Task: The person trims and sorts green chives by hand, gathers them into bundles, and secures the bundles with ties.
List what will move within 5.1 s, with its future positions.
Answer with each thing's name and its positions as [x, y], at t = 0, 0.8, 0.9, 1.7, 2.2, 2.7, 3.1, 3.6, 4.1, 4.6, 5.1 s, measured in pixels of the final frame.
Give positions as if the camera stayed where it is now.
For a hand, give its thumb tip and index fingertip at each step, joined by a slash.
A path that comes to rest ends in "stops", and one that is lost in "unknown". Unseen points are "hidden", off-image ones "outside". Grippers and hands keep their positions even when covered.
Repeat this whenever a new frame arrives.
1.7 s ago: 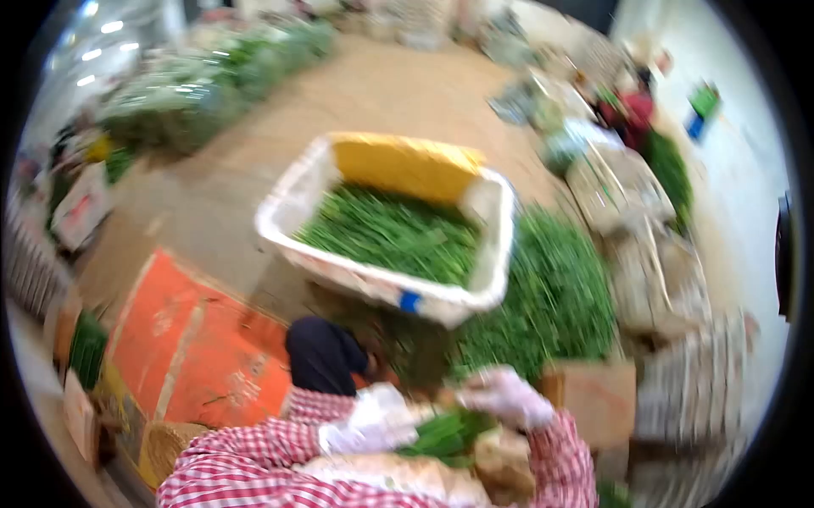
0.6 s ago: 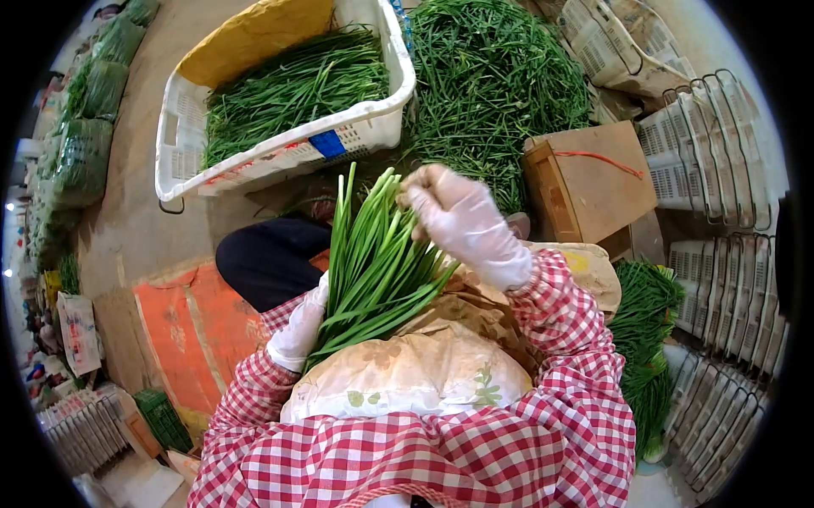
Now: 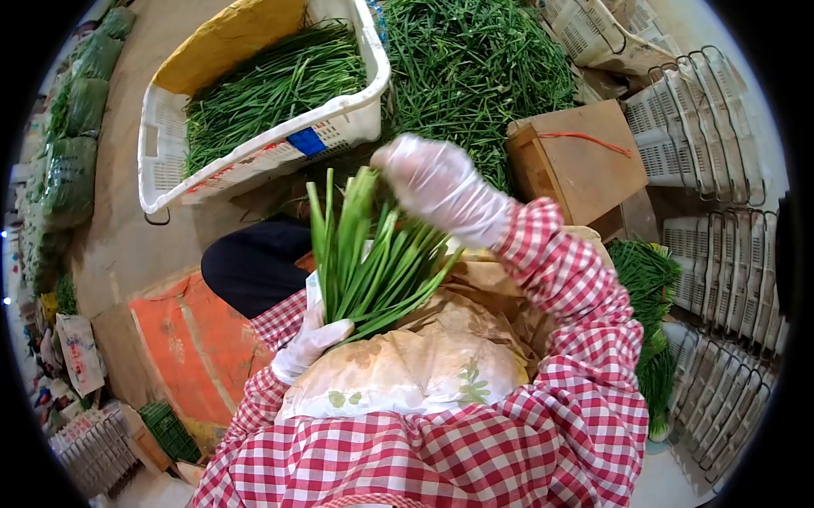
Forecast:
bunch of green chives: [366, 269] [347, 288] [355, 272] [356, 272] [348, 270] [340, 270] [348, 264] [348, 263] [324, 267] [363, 144] [392, 245]
left hand: [344, 328]/[355, 285] [301, 290]/[343, 270] [284, 288]/[338, 273] [279, 319]/[336, 291] [264, 314]/[318, 287] [256, 301]/[315, 271] [261, 293]/[317, 262] [268, 291]/[324, 263] [272, 293]/[321, 272] [409, 232]/[367, 168] [331, 215]/[390, 170]
right hand: [396, 163]/[383, 153] [337, 221]/[349, 217] [376, 140]/[376, 164] [395, 187]/[381, 178] [429, 156]/[415, 158] [460, 227]/[467, 225] [539, 88]/[533, 74] [415, 203]/[424, 199] [428, 229]/[421, 221] [388, 168]/[362, 159] [465, 226]/[425, 245]

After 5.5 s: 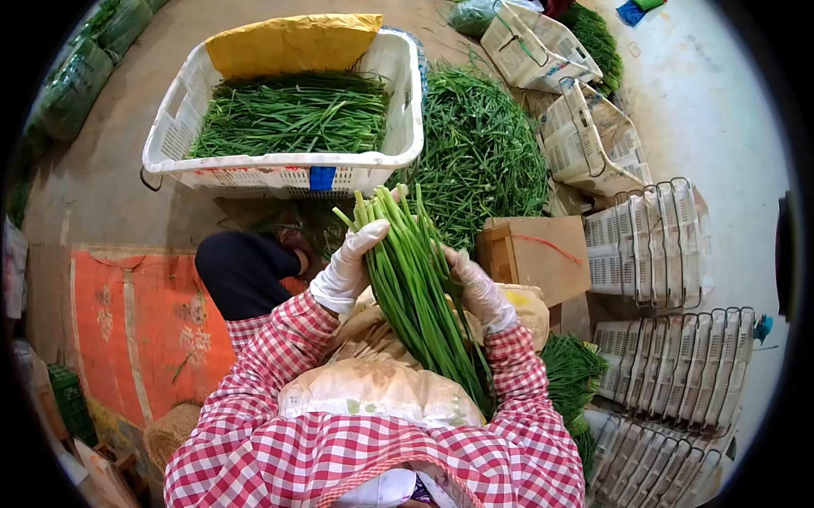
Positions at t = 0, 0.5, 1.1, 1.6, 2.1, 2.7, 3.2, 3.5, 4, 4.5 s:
bunch of green chives: [417, 290] [449, 290] [410, 286] [519, 187] [661, 225] [563, 270] [537, 223] stops
left hand: [376, 224]/[405, 192] [443, 226]/[449, 189] [336, 174]/[353, 168] [526, 158]/[535, 145] [662, 110]/[658, 105] [318, 58]/[319, 67] [283, 83]/[277, 90] [333, 103]/[317, 107] [315, 85]/[310, 91] [340, 106]/[341, 67]
right hand: [446, 257]/[420, 255] [497, 134]/[471, 103] [507, 182]/[498, 127] [455, 247]/[505, 132] [614, 217]/[632, 197] [547, 247]/[573, 247] [483, 136]/[496, 133] [386, 111]/[424, 97] [392, 122]/[425, 100] [393, 123]/[424, 98]

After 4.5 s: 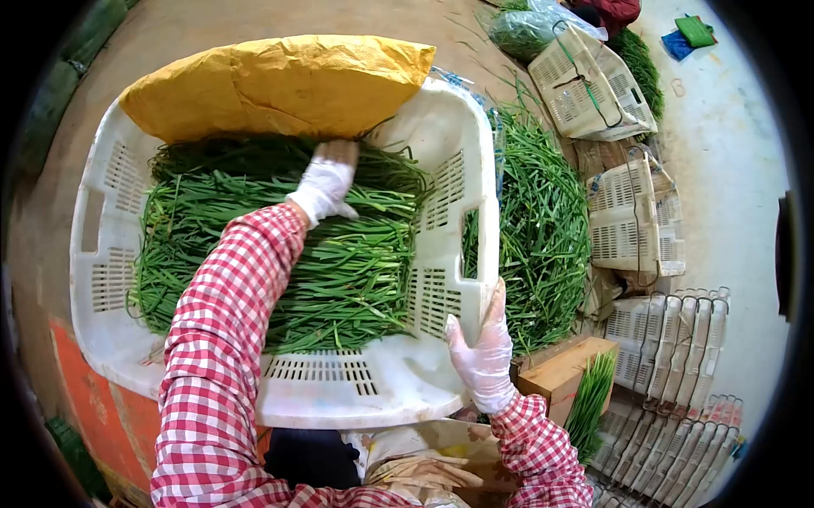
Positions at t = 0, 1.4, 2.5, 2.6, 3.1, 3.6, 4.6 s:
bunch of green chives: hidden [304, 195] [308, 217] [297, 212] [325, 216] [311, 316] hidden
left hand: [352, 214]/[349, 144] [347, 213]/[334, 184] [326, 241]/[320, 208] [315, 234]/[317, 205] [329, 250]/[321, 218] [280, 342]/[277, 290] unknown
right hand: [453, 323]/[507, 279] [452, 323]/[507, 279] [467, 322]/[522, 282] [465, 327]/[519, 282] [341, 213]/[350, 204] [279, 387]/[298, 317] unknown

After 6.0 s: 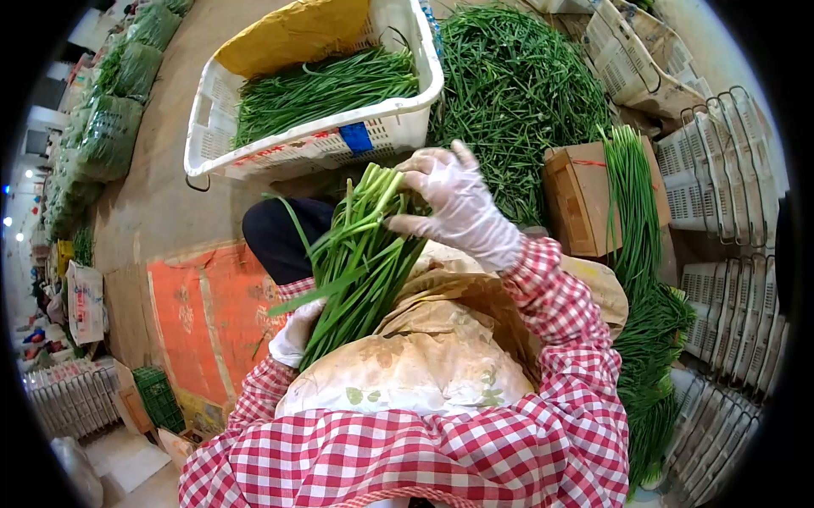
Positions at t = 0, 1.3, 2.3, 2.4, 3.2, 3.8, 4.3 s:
bunch of green chives: [359, 267] [356, 263] [407, 225] [406, 226] [365, 241] [380, 246] [392, 246]
left hand: [319, 296]/[335, 290] [281, 295]/[321, 279] [388, 296]/[362, 222] [377, 298]/[361, 219] [339, 295]/[355, 265] [344, 294]/[361, 268] [342, 292]/[366, 277]
right hand: [395, 217]/[403, 173] [487, 133]/[490, 117] [425, 178]/[381, 189] [425, 177]/[385, 184] [442, 188]/[450, 173] [421, 220]/[415, 138] [436, 122]/[426, 135]

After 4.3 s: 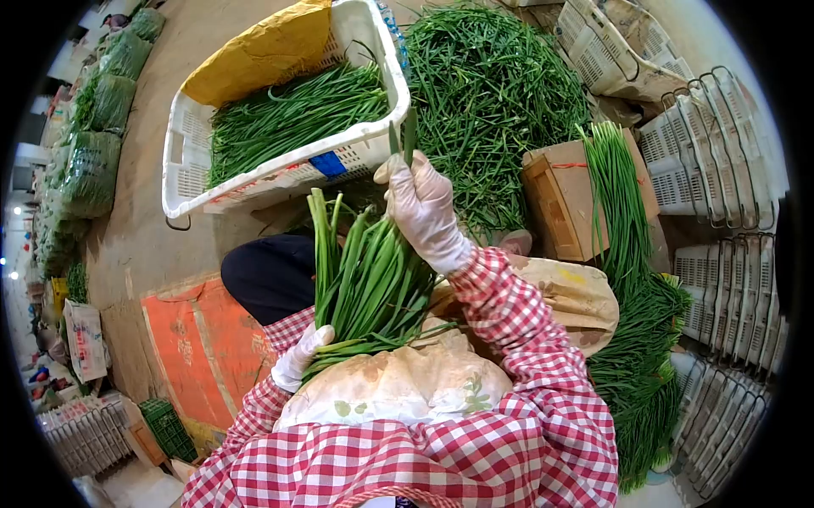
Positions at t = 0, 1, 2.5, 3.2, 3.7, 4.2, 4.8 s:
bunch of green chives: [369, 282] [352, 282] [347, 282] [348, 287] [342, 281] [350, 289] [367, 281]
left hand: [323, 335]/[347, 313] [332, 321]/[339, 305] [294, 322]/[322, 318] [322, 347]/[334, 313] [316, 342]/[325, 327] [343, 334]/[347, 308] [359, 337]/[360, 312]
right hand: [397, 157]/[388, 171] [376, 237]/[381, 217] [485, 129]/[504, 104] [373, 239]/[382, 237] [414, 289]/[424, 266] [604, 182]/[591, 171] [406, 212]/[406, 230]

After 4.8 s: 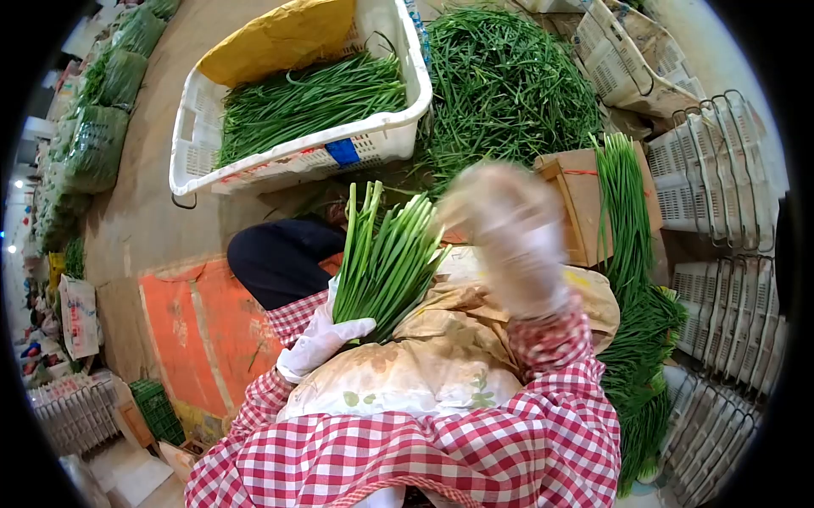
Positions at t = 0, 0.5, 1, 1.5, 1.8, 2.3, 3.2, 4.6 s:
bunch of green chives: [382, 269] [389, 269] [395, 284] [407, 281] [412, 282] [385, 285] [408, 290] [394, 264]
left hand: [371, 325]/[372, 300] [373, 328]/[370, 288] [384, 336]/[374, 272] [383, 335]/[374, 277] [379, 334]/[372, 288] [329, 311]/[350, 299] [361, 326]/[376, 313] [347, 298]/[369, 282]
right hand: [451, 198]/[445, 216] [436, 189]/[447, 182] [411, 239]/[435, 235] [448, 230]/[455, 227] [484, 198]/[479, 219] [426, 185]/[422, 210] [441, 238]/[429, 210] [426, 212]/[436, 173]

